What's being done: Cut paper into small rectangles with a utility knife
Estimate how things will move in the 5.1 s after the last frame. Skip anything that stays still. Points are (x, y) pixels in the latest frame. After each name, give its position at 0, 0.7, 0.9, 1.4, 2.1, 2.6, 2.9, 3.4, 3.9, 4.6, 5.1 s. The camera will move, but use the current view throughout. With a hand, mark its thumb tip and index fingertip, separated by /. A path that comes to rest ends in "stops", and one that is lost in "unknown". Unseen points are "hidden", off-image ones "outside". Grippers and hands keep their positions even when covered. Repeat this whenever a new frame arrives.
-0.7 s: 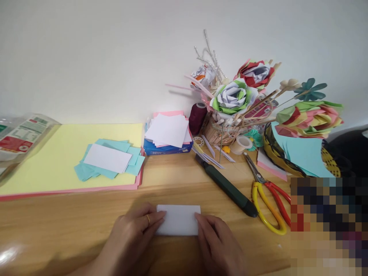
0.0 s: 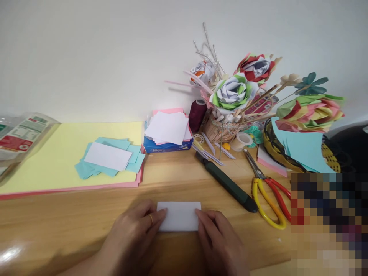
dark green utility knife: (227, 183) (227, 183) (227, 183) (227, 183) (227, 183) (213, 173) (212, 197) (213, 246) (204, 250) (201, 251) (201, 249)
white paper sheet: (179, 216) (180, 217) (181, 216) (179, 216) (166, 217) (156, 207) (163, 203) (168, 191) stops
left hand: (161, 212)/(166, 216) (161, 225)/(181, 221) (162, 226)/(180, 220) (154, 246)/(169, 228) (125, 256)/(151, 237) (137, 225)/(152, 208) (147, 231)/(158, 208) (157, 207)/(164, 196) (162, 213)/(165, 198) (160, 208)/(169, 199) (161, 218)/(168, 198)
right hand: (204, 221)/(195, 211) (204, 235)/(197, 213) (174, 265)/(177, 230) (183, 262)/(178, 231) (219, 251)/(209, 226) (216, 191)/(217, 173) (219, 212)/(216, 191) (230, 275)/(212, 238) outside/(205, 243) outside/(201, 245) outside/(202, 243)

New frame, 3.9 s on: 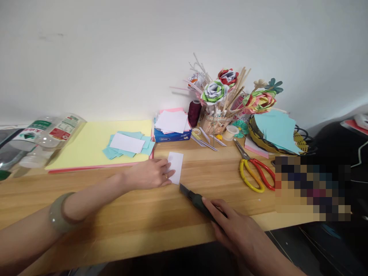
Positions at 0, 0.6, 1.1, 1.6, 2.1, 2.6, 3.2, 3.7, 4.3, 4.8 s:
dark green utility knife: (203, 206) (200, 207) (201, 205) (200, 206) (200, 207) (200, 206) (202, 204) (200, 200) (201, 198) (202, 196)
right hand: (222, 220)/(203, 199) (219, 221)/(200, 201) (218, 219)/(201, 200) (218, 222)/(201, 201) (218, 221)/(201, 201) (218, 220)/(201, 201) (216, 218)/(202, 198) (214, 214)/(201, 195) (216, 209)/(204, 194) (214, 207)/(203, 192)

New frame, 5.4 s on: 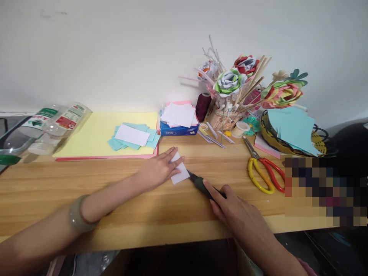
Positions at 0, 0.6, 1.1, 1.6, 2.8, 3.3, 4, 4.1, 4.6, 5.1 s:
dark green utility knife: (205, 189) (201, 188) (198, 190) (197, 184) (214, 146) hidden hidden hidden (224, 157) (224, 157)
white paper sheet: (177, 168) (175, 169) (176, 172) (177, 173) (179, 171) (162, 145) (133, 133) stops
white paper sheet: (179, 115) (179, 115) (179, 115) (179, 115) (179, 115) (179, 115) (179, 115) (180, 122) (187, 188) (188, 181)
left hand: (179, 172)/(182, 158) (178, 173)/(175, 155) (178, 180)/(174, 160) (178, 180)/(174, 160) (169, 164)/(173, 154) (151, 144)/(151, 144) (161, 139)/(167, 124) (166, 146)/(172, 132) (169, 192)/(175, 196) (172, 180)/(167, 191)
right hand: (216, 199)/(206, 182) (209, 203)/(200, 184) (209, 207)/(200, 186) (206, 197)/(197, 178) (224, 161)/(211, 146) (189, 132)/(186, 121) (187, 130)/(184, 126) (193, 140)/(185, 137) (208, 205)/(199, 203) (204, 181)/(207, 171)

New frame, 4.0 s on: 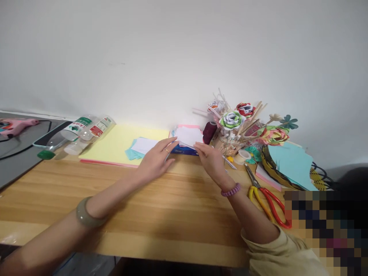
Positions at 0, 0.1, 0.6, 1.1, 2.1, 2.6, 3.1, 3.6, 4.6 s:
white paper sheet: (189, 137) (190, 144) (189, 205) (190, 199) (189, 194) (188, 193) (189, 192) (188, 195) (189, 198)
left hand: (172, 156)/(179, 145) (176, 163)/(183, 152) (173, 206)/(178, 211) (176, 195)/(170, 205) (175, 190)/(175, 199) (176, 188)/(175, 198) (177, 187)/(175, 196) (172, 192)/(172, 201) (174, 193)/(181, 191)
right hand: (195, 151)/(192, 147) (200, 161)/(192, 158) (207, 225)/(199, 222) (205, 201)/(209, 192) (205, 195)/(203, 201) (204, 198)/(201, 204) stops

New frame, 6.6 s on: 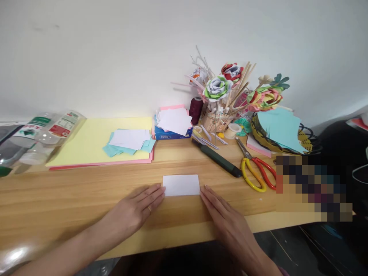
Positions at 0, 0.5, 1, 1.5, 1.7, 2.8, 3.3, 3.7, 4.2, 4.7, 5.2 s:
dark green utility knife: (218, 159) (210, 153) (218, 196) (210, 224) (210, 224) (211, 224) (208, 221) (210, 222) (207, 212) (205, 205) (202, 193)
white paper sheet: (181, 185) (177, 185) (176, 179) stops
left hand: (150, 205)/(166, 198) (163, 183)/(181, 180) (169, 199)/(177, 177) (175, 194)/(179, 177) (175, 193)/(178, 178) (177, 191)/(178, 176) (180, 187)/(182, 168) unknown
right hand: (220, 213)/(203, 196) (220, 166)/(216, 154) (231, 211)/(218, 189) (232, 244)/(212, 221) (231, 244)/(211, 221) (233, 246)/(213, 221) (232, 247)/(211, 220) (232, 246)/(211, 219) (226, 236)/(208, 209) (221, 225)/(204, 200) (213, 209)/(202, 189)

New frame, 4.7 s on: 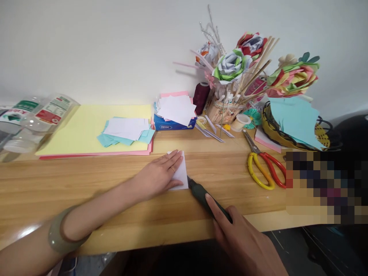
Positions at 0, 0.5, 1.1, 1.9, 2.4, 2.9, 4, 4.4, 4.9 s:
dark green utility knife: (207, 200) (204, 188) (202, 182) (202, 181) (203, 165) (217, 143) (238, 159) stops
white paper sheet: (178, 170) (177, 171) (178, 171) (178, 171) (178, 170) (172, 172) (122, 131) stops
white paper sheet: (178, 110) (178, 110) (178, 110) (178, 110) (178, 110) (178, 110) (176, 109) (176, 140) (185, 181)
left hand: (182, 183)/(182, 158) (183, 183)/(182, 158) (182, 184)/(181, 157) (182, 184)/(181, 157) (181, 183)/(181, 157) (168, 151)/(175, 142) (98, 113)/(81, 99) (164, 159)/(172, 149) (174, 189)/(175, 194)
right hand: (223, 221)/(206, 195) (216, 205)/(204, 184) (217, 199)/(205, 180) (214, 200)/(203, 178) (211, 183)/(204, 165) (228, 154)/(221, 140) (184, 126)/(183, 116) (197, 144)/(186, 144) (208, 194)/(198, 192)

